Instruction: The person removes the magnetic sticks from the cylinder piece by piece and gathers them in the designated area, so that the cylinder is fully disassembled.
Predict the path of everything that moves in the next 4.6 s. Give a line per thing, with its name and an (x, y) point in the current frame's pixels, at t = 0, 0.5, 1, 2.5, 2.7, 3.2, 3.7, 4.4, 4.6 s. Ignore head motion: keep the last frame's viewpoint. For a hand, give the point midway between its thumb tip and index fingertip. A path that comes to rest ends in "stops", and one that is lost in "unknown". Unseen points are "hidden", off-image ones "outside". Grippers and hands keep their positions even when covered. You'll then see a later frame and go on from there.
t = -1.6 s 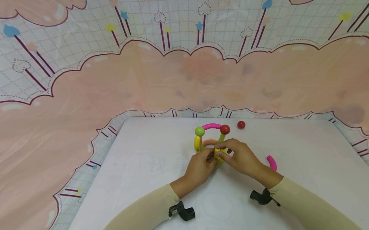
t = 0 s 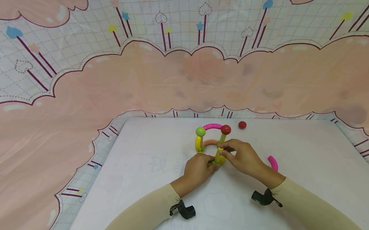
straight yellow magnetic stick: (219, 155) (220, 150) (224, 154) (245, 150) (248, 151) (258, 151) (268, 152) (281, 155) (284, 156)
right hand: (216, 152) (219, 146) (225, 151) (251, 152) (254, 153) (265, 152) (274, 153) (286, 155) (290, 156)

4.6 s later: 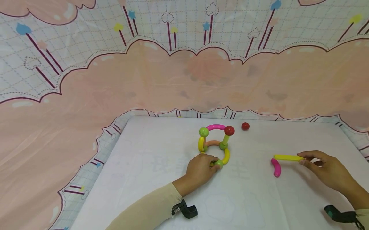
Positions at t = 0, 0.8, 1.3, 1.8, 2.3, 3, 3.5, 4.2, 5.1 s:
straight yellow magnetic stick: (288, 158) (299, 165) (301, 171) stops
left hand: (216, 164) (216, 164) (216, 164) (216, 164) (216, 164) (213, 167) (203, 174) (194, 154) (198, 153)
right hand: (294, 158) (305, 164) (308, 169) (307, 170) (305, 166) (272, 158) (253, 159) (235, 161) (223, 163)

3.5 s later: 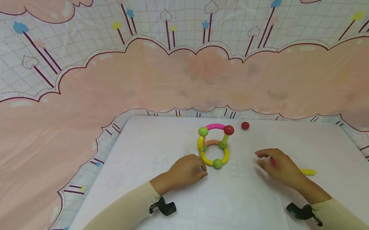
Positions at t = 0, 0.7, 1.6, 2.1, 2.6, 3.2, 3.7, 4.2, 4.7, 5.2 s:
curved yellow magnetic stick: (200, 144) (200, 144) (200, 144) (200, 144) (200, 144) (200, 144) (221, 158) stops
left hand: (202, 173) (194, 154) (197, 153) (199, 157) (201, 163) (202, 154) (213, 149) stops
right hand: (253, 158) (235, 160) (223, 162) (223, 158) (223, 154) (224, 151) (215, 165) (213, 163) (215, 161) (214, 160)

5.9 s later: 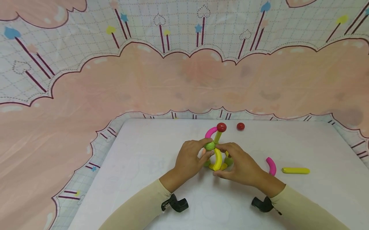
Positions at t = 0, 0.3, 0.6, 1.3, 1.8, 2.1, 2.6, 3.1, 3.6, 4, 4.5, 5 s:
curved yellow magnetic stick: (219, 160) (229, 158) (240, 159) (255, 160) (262, 162) (265, 164) stops
left hand: (209, 147) (209, 147) (209, 147) (207, 147) (206, 146) (206, 146) (207, 146) (206, 147) (205, 146) (204, 146) (203, 156) (203, 159)
right hand: (211, 161) (221, 160) (232, 160) (248, 161) (253, 164) (257, 166) (259, 168) (259, 168) (254, 165) (245, 164) (232, 167) (228, 168)

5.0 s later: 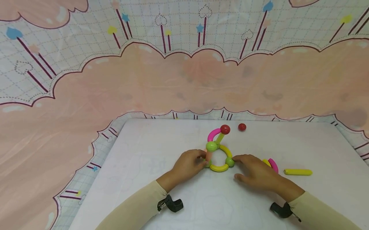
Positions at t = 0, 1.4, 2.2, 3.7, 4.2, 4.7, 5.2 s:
curved pink magnetic stick: (213, 133) (213, 133) (213, 133) (204, 136) stops
left hand: (204, 160) (204, 162) (205, 140) (202, 136) (203, 137) (202, 141) (202, 142)
right hand: (230, 168) (225, 157) (211, 135) (205, 134) stops

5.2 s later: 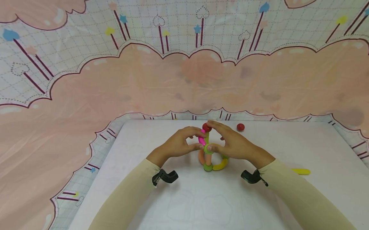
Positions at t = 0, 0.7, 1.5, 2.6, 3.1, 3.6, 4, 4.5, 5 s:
curved pink magnetic stick: (201, 138) (201, 138) (201, 139) (199, 140) (199, 140) (196, 141) (194, 141) (192, 139) (185, 144)
left hand: (201, 142) (201, 142) (200, 144) (197, 144) (198, 144) (195, 143) (192, 142) (190, 139) (185, 145)
right hand: (203, 135) (200, 135) (199, 136) (198, 136) (202, 146) (204, 146) (202, 143) (199, 137) (200, 135)

